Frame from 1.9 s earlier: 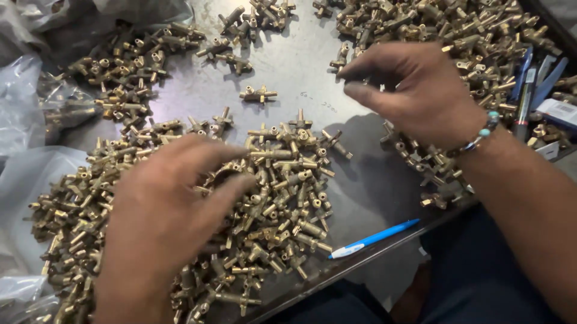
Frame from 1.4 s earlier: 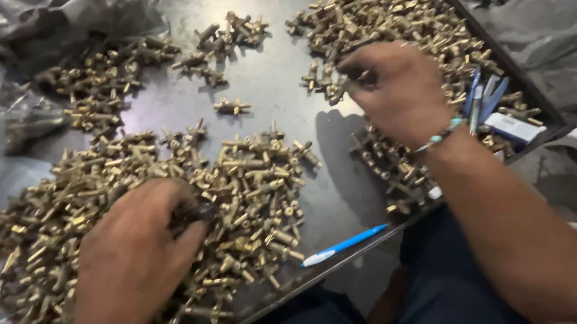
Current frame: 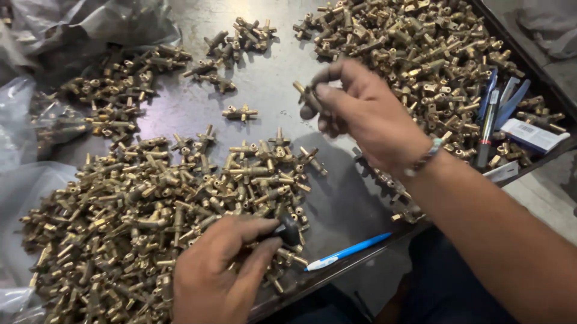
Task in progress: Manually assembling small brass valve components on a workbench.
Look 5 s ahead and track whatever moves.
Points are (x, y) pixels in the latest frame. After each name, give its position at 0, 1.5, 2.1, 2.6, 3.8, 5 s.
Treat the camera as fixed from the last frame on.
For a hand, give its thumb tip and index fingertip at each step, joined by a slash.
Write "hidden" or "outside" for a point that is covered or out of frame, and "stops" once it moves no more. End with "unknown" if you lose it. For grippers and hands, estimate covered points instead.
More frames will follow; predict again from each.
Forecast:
black plastic knob: (287, 230) (266, 193) (224, 213) (260, 207) (262, 178) (254, 199)
small brass valve: (311, 97) (293, 184) hidden hidden hidden hidden
small brass valve: hidden (346, 123) (346, 123) (324, 118) (304, 173) hidden
small brass valve: hidden (364, 103) (364, 103) (364, 103) (364, 103) (327, 114)
left hand: (275, 244)/(268, 223) (250, 197)/(252, 182) (217, 234)/(209, 215) (249, 227)/(241, 207) (254, 192)/(251, 175) (244, 218)/(236, 199)
right hand: (319, 90)/(316, 88) (294, 202)/(285, 185) (297, 170)/(293, 152) (329, 127)/(329, 109) (298, 188)/(287, 176) (328, 122)/(325, 108)

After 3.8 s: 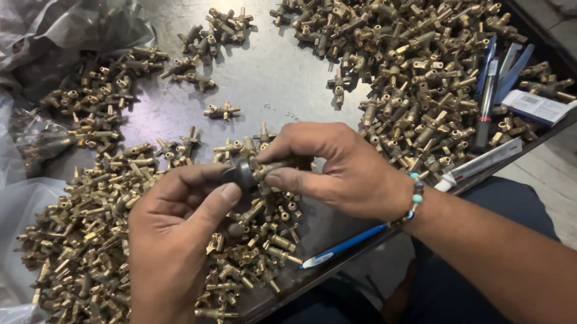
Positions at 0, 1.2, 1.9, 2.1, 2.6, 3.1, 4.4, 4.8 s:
black plastic knob: (240, 174) (229, 197) (254, 171) (248, 175) (199, 194) (234, 208) (305, 247) (271, 198)
small brass valve: (339, 86) (300, 101) (272, 165) (265, 167) (245, 176) hidden hidden hidden
small brass valve: hidden hidden hidden hidden hidden hidden (319, 132) (302, 145)
left hand: (232, 189)/(229, 171) (222, 217)/(209, 199) (248, 186)/(237, 170) (237, 187)/(235, 174) (201, 209)/(182, 197) (239, 226)/(222, 216) (298, 258)/(291, 252) (267, 211)/(251, 202)
right hand: (272, 183)/(261, 171) (307, 108)/(305, 93) (276, 159)/(268, 161) (272, 171)/(271, 171) (259, 190)/(255, 178) (343, 59)/(344, 28) (331, 134)/(338, 123) (325, 133)/(303, 137)

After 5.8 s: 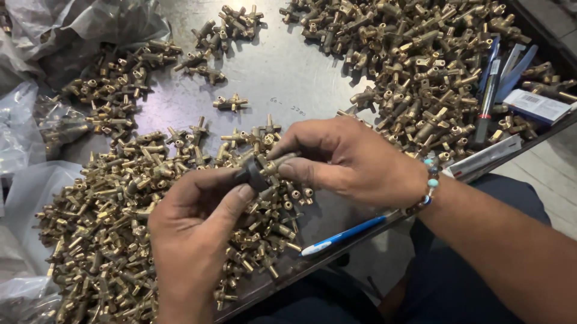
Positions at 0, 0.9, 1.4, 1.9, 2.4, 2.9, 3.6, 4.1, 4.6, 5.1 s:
black plastic knob: (252, 174) (146, 216) (197, 197) (245, 167) (248, 179) (261, 180) (280, 221) (279, 203) (280, 193) (277, 189)
small brass valve: hidden (349, 117) (286, 145) (275, 148) (274, 168) (278, 169) hidden hidden hidden hidden
small brass valve: hidden (377, 168) hidden hidden hidden hidden (377, 165) (308, 164) (306, 178) (298, 175)
left hand: (245, 190)/(239, 175) (135, 234)/(118, 226) (191, 218)/(176, 202) (238, 184)/(221, 172) (238, 193)/(232, 180) (251, 198)/(242, 185) (276, 234)/(264, 221) (273, 223)/(261, 207) (272, 210)/(259, 194) (268, 205)/(258, 187)
right hand: (285, 177)/(277, 171) (351, 136)/(363, 112) (301, 146)/(289, 137) (286, 145)/(277, 151) (283, 183)/(269, 169) (285, 160)/(286, 176) (374, 181)/(388, 158) (324, 156)/(314, 145) (323, 187)/(312, 171) (307, 188)/(300, 173)

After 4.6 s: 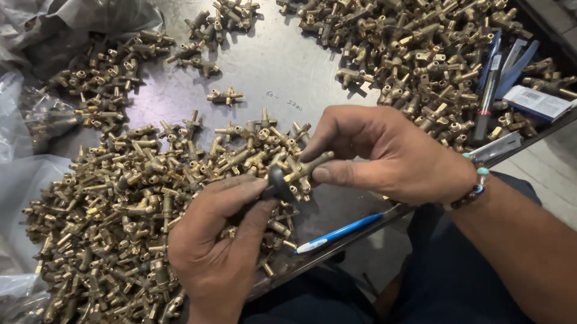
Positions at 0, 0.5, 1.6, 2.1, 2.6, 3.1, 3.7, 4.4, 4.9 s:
black plastic knob: (279, 184) (275, 180) (303, 236) (285, 157) (234, 106) (244, 114) (249, 118) (185, 86) (248, 117)
small brass valve: hidden hidden (395, 193) (346, 154) (282, 95) (280, 111) (273, 123) hidden hidden
left hand: (271, 201)/(258, 184) (266, 196)/(256, 178) (295, 247)/(288, 238) (271, 174)/(263, 157) (232, 122)/(217, 106) (239, 124)/(226, 108) (240, 133)/(236, 113) (181, 94)/(160, 86) (248, 128)/(237, 113)
right hand: (323, 177)/(311, 161) (307, 177)/(300, 163) (397, 209)/(398, 187) (353, 170)/(365, 153) (297, 103)/(294, 83) (299, 118)/(293, 98) (284, 129)/(282, 117) (292, 131)/(279, 101) (339, 93)/(352, 78)

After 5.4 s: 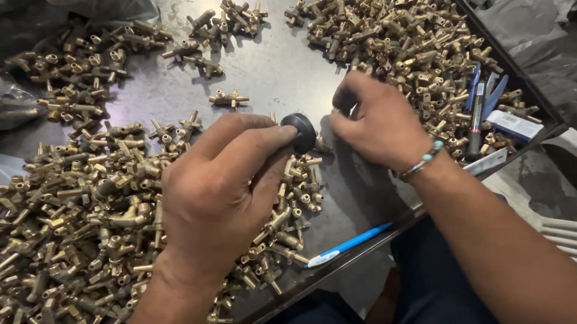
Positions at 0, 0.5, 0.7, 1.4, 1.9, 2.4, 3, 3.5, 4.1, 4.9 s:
black plastic knob: (298, 133) (302, 130) (306, 131) (303, 131) (288, 129) (236, 90) (291, 127) (294, 128) stops
small brass valve: (343, 112) (334, 135) (333, 131) (323, 135) (310, 130) hidden hidden hidden hidden hidden
left hand: (293, 146)/(289, 125) (290, 149)/(289, 123) (291, 152)/(292, 124) (292, 142)/(290, 122) (279, 147)/(275, 126) (227, 112)/(211, 107) (278, 144)/(278, 122) (280, 146)/(279, 122) (286, 149)/(286, 129) (284, 146)/(280, 127)
right hand: (333, 120)/(342, 105) (330, 104)/(329, 121) (335, 97)/(336, 117) (326, 112)/(319, 126) (322, 127)/(313, 124) (325, 137)/(307, 113) (376, 131)/(378, 98) (356, 118)/(357, 97) (351, 121)/(350, 100) (348, 94)/(347, 88)

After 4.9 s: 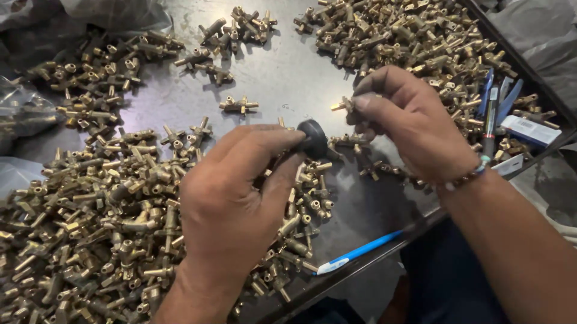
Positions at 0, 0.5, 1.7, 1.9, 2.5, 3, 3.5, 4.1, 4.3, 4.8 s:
black plastic knob: (312, 139) (312, 143) (304, 136) (313, 144) (311, 141) (304, 131) (289, 150) (263, 107) (288, 121) (311, 148)
small brass valve: (348, 106) (329, 139) hidden hidden hidden hidden hidden hidden hidden hidden
small brass valve: hidden hidden (347, 143) (347, 146) (337, 119) (336, 118) (318, 141) (327, 109) (311, 111) (269, 117)
left hand: (299, 155)/(295, 136) (301, 157)/(300, 136) (289, 150)/(286, 134) (297, 162)/(298, 142) (297, 157)/(289, 138) (292, 149)/(284, 130) (276, 159)/(278, 145) (260, 123)/(244, 112) (281, 135)/(271, 120) (300, 163)/(296, 143)
right hand: (359, 101)/(357, 96) (337, 142)/(331, 131) (349, 148)/(347, 126) (343, 150)/(348, 137) (348, 122)/(333, 110) (353, 124)/(336, 112) (334, 158)/(325, 139) (349, 106)/(333, 102) (354, 132)/(345, 100) (356, 152)/(367, 140)

